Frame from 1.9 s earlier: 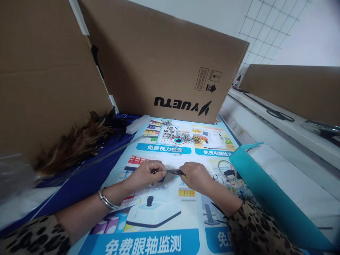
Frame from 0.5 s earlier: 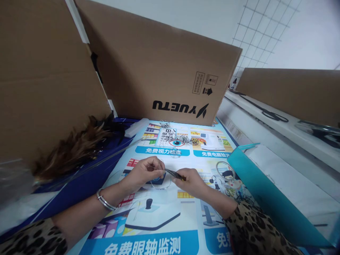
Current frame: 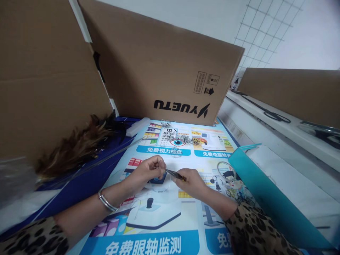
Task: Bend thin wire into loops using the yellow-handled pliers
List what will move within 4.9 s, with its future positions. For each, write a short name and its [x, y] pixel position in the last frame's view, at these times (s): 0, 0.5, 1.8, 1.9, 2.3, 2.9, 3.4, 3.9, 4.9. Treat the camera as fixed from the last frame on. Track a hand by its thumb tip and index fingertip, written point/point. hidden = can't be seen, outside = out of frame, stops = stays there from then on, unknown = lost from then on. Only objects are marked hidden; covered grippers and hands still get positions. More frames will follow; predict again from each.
yellow-handled pliers: [178, 176] [178, 176] [178, 178] [178, 178] [181, 172] [182, 169] [183, 166] [185, 165] [179, 172]
thin wire loop: [161, 181] [161, 180] [161, 183] [161, 183] [165, 173] [164, 169] [166, 168] [167, 169] [164, 169]
left hand: [165, 171]/[163, 169] [165, 170]/[162, 169] [163, 174]/[163, 174] [163, 174]/[163, 174] [165, 170]/[168, 165] [160, 159]/[165, 163] [160, 159]/[166, 165] [162, 163]/[167, 164] [161, 161]/[164, 162]
right hand: [175, 179]/[181, 184] [175, 179]/[180, 184] [176, 182]/[183, 185] [176, 182]/[183, 185] [178, 176]/[185, 180] [179, 173]/[183, 178] [180, 171]/[182, 175] [181, 169]/[183, 173] [178, 175]/[183, 181]

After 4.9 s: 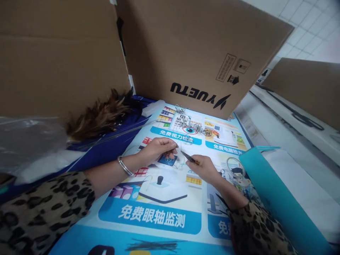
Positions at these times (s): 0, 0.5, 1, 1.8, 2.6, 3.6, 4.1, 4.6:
yellow-handled pliers: [191, 159] [190, 159] [166, 174] [151, 178] [198, 158] [193, 163] [199, 157] [198, 160]
thin wire loop: [177, 153] [173, 149] [171, 145] [170, 147] [178, 155] [179, 169] [182, 157] [184, 161]
left hand: [176, 145]/[177, 147] [173, 140]/[173, 144] [171, 136]/[170, 141] [171, 137]/[173, 141] [178, 148]/[178, 153] [182, 161]/[183, 163] [179, 148]/[181, 150] [182, 153]/[182, 156]
right hand: [189, 162]/[193, 168] [188, 161]/[191, 166] [173, 174]/[174, 175] [159, 174]/[159, 175] [202, 160]/[202, 161] [201, 163]/[199, 164] [198, 160]/[201, 163] [196, 162]/[199, 167]

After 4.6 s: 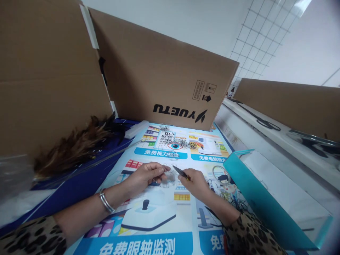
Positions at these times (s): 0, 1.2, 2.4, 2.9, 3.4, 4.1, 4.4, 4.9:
thin wire loop: [168, 177] [166, 178] [164, 179] [166, 183] [165, 184] [165, 182] [164, 184] [163, 185]
left hand: [165, 170]/[166, 172] [162, 166]/[164, 169] [164, 169]/[165, 170] [165, 174]/[167, 176] [166, 176]/[166, 179] stops

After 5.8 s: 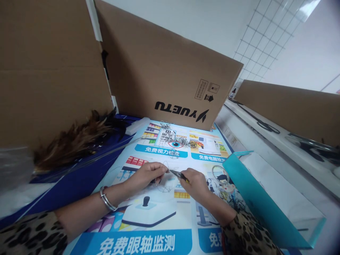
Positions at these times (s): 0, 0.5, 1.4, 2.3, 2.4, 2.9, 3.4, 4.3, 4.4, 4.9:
left hand: [167, 169]/[165, 177] [167, 168]/[168, 175] [168, 172]/[166, 178] [169, 171]/[164, 179] [168, 171]/[164, 179] [169, 174]/[167, 177] [167, 168]/[167, 175] [167, 176]/[169, 176] stops
right hand: [182, 178]/[183, 180] [183, 178]/[183, 179] [182, 179]/[182, 181] [184, 177]/[183, 176] [184, 177]/[183, 176] [183, 179]/[184, 180] [181, 179]/[184, 183] [178, 181]/[182, 186] stops

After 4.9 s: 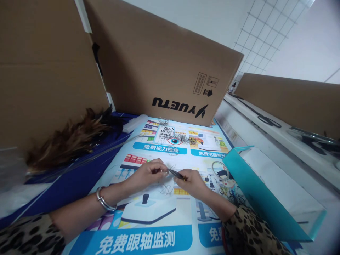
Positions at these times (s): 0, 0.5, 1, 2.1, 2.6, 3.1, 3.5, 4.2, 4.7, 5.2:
right hand: [176, 179]/[182, 185] [182, 177]/[182, 178] [179, 179]/[181, 183] [183, 177]/[183, 176] [183, 176]/[183, 176] [179, 178]/[182, 181] [178, 179]/[181, 182] [181, 179]/[180, 176] stops

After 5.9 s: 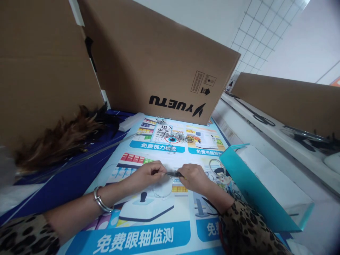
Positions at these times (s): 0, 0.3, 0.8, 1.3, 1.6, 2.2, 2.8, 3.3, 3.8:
yellow-handled pliers: [177, 174] [178, 173] [183, 165] [181, 168] [180, 169] [180, 170] [180, 170] [180, 171] [178, 173]
thin wire loop: [163, 184] [164, 183] [163, 176] [163, 178] [163, 179] [164, 175] [163, 173] [163, 170] [160, 174]
left hand: [164, 174]/[164, 178] [164, 172]/[163, 175] [162, 167]/[163, 171] [163, 168]/[164, 172] [165, 171]/[162, 171] [164, 167]/[159, 168] [163, 166]/[160, 164] [162, 165]/[156, 167] [164, 170]/[167, 165]
right hand: [181, 176]/[180, 175] [181, 175]/[179, 172] [185, 168]/[184, 166] [184, 170]/[183, 169] [182, 171]/[183, 171] [181, 173]/[183, 174] [179, 173]/[183, 177] [179, 174]/[183, 178] [178, 177]/[182, 180]

